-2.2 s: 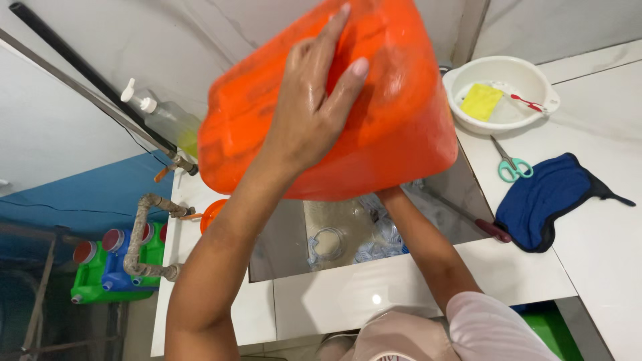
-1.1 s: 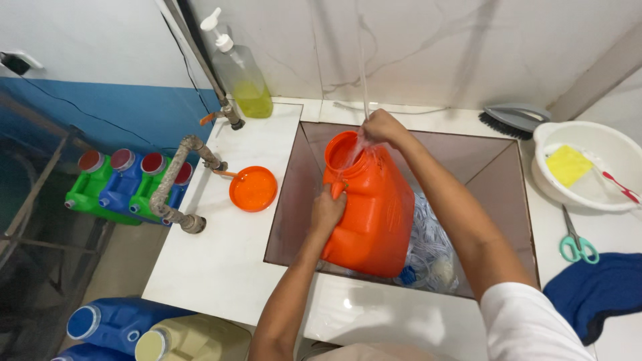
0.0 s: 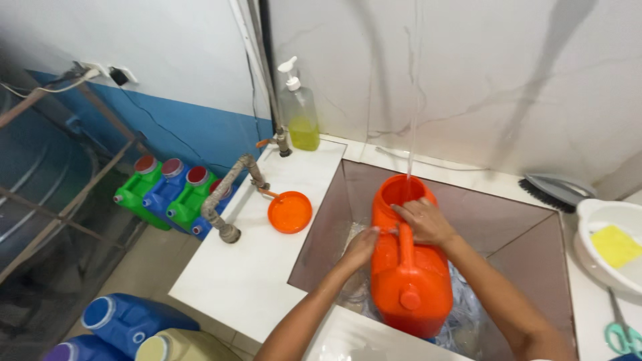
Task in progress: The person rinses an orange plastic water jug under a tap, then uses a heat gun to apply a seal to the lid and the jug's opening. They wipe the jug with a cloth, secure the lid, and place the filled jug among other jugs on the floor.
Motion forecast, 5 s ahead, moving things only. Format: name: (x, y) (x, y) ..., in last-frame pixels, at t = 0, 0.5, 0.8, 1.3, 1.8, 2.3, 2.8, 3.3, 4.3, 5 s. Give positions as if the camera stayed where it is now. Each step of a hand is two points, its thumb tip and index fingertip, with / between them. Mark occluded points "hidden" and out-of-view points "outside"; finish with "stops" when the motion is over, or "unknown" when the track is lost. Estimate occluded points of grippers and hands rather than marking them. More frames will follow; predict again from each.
orange plastic water jug: (409, 261) (365, 184) (296, 201) (283, 184) (287, 169) (419, 199) (528, 224) (559, 233) (528, 244) (461, 226)
orange valve lever: (269, 193) (269, 193) hidden hidden hidden hidden hidden (251, 184) (246, 181) (246, 180)
left hand: (379, 224)/(380, 226) (293, 253)/(310, 248) (166, 279)/(198, 261) (147, 271)/(184, 253) (153, 254)/(188, 239) (252, 190)/(263, 164) (285, 183)/(286, 184) (264, 174)/(257, 168) (283, 185)/(270, 172) (288, 189)/(272, 175)
right hand: (393, 230)/(392, 203) (381, 81)/(387, 41) (377, 101)/(383, 92) (374, 84)/(389, 83) (374, 75)/(396, 76) (470, 190)/(475, 166) (462, 258)/(468, 239) (474, 264)/(482, 244) (482, 270)/(488, 249) (480, 267)/(485, 246)

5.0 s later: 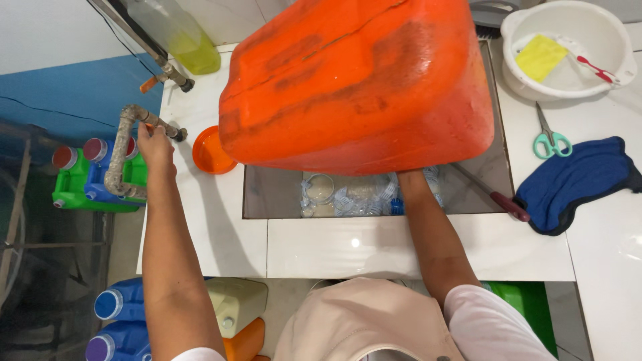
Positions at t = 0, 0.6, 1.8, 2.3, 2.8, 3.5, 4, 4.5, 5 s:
orange plastic water jug: (356, 88) (350, 89) (389, 49) (419, 43) (392, 130) (379, 101) (258, 134) (241, 151) (235, 153)
gray scrub brush: (490, 18) (490, 18) (490, 18) (490, 18) (490, 18) outside (386, 63) hidden hidden
orange valve lever: (149, 127) (150, 127) (185, 139) stops
left hand: (162, 117)/(140, 109) (165, 119)/(139, 111) (177, 94)/(210, 62) (152, 101)/(138, 82) (397, 103)/(393, 88) (348, 90)/(345, 74) (159, 182)/(147, 155) (165, 199)/(163, 190) (163, 202)/(164, 195)
right hand: (382, 123)/(385, 100) (378, 124)/(380, 101) (371, 115)/(365, 83) (462, 86)/(465, 51) (402, 104)/(403, 74) outside (381, 28)/(381, 36) (326, 95)/(322, 107) (308, 50)/(305, 68)

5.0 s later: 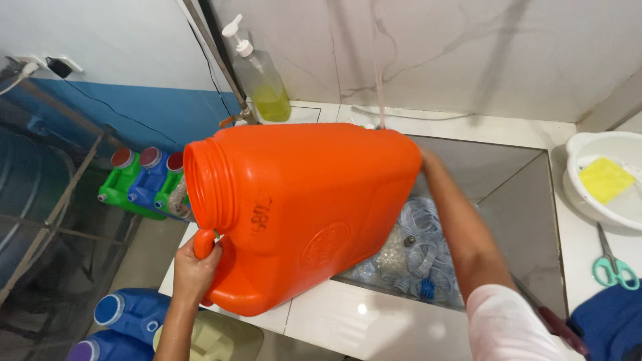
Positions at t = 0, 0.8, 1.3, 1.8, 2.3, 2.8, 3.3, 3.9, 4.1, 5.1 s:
orange plastic water jug: (296, 211) (291, 216) (298, 209) (317, 201) (353, 201) (395, 220) (406, 209) (418, 236) (421, 240) (416, 230)
gray scrub brush: hidden (402, 222) (454, 165) (507, 109) (504, 127) stops
left hand: (219, 243)/(221, 236) (212, 248)/(214, 235) (215, 234)/(216, 228) (231, 218)/(232, 206) (283, 209)/(283, 193) (360, 213)/(361, 204) (384, 196)/(389, 182) (389, 219)/(383, 227) (385, 219)/(376, 230) (376, 230)/(373, 219)
right hand: (383, 130)/(373, 143) (384, 194)/(375, 207) (370, 199)/(364, 212) (486, 119)/(498, 107) (383, 141)/(379, 143) (374, 125)/(369, 131) (380, 120)/(375, 132) (499, 188)/(489, 189) (470, 222)/(463, 223) (539, 182)/(532, 180)

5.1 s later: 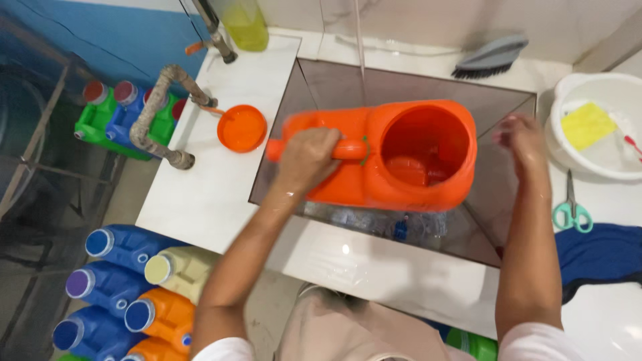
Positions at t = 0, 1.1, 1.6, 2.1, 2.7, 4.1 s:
orange plastic water jug: (376, 155) (441, 112) (489, 123) (484, 125) (411, 123) (438, 124)
orange valve lever: (214, 109) (193, 106) (181, 96) (181, 101) (186, 104) (191, 103)
left hand: (338, 155)/(333, 143) (193, 86)/(188, 83) (163, 78)/(163, 71) (162, 81)/(171, 81) (188, 98)/(179, 89) (201, 99)/(184, 88)
right hand: (511, 116)/(505, 115) (504, 118)/(479, 111) (427, 140)/(411, 137) (428, 146)/(416, 142) (425, 148)/(414, 143) (429, 147)/(421, 141)

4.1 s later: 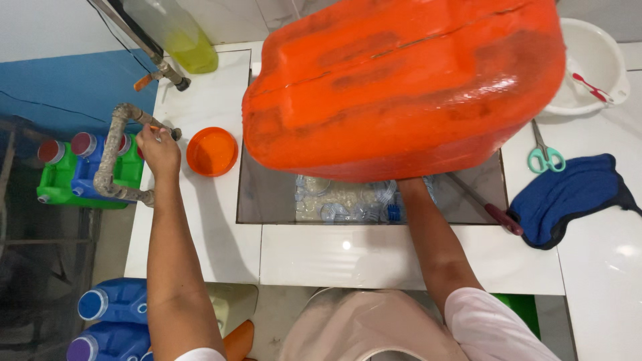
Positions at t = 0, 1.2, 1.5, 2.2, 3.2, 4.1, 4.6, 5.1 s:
orange plastic water jug: (401, 90) (441, 72) (455, 91) (381, 121) outside outside outside outside
orange valve lever: (154, 128) (176, 152) (181, 157) stops
left hand: (163, 118)/(143, 111) (185, 108)/(178, 99) (274, 108)/(267, 63) (311, 195)/(300, 120) outside outside outside outside
right hand: (399, 113)/(390, 111) (409, 104)/(401, 96) (447, 107)/(438, 88) (526, 182)/(522, 159) outside unknown

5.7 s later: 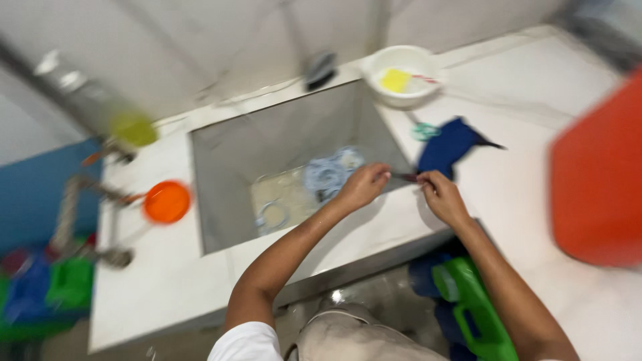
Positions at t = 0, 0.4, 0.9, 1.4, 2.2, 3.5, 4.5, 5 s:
round orange lid: hidden (159, 184) (245, 102) (230, 84) (244, 97) outside outside outside
orange valve lever: (92, 158) (92, 158) (92, 158) (92, 158) (108, 155) hidden hidden hidden
left hand: (388, 175)/(388, 169) (193, 193)/(192, 191) (244, 100)/(253, 98) (246, 114)/(249, 110) (119, 139)/(87, 135) (582, 328)/(592, 318) outside outside
right hand: (424, 182)/(419, 176) (274, 124)/(268, 126) (231, 84)/(230, 93) (262, 107)/(250, 107) (272, 131)/(257, 129) (598, 346)/(630, 331) outside unknown

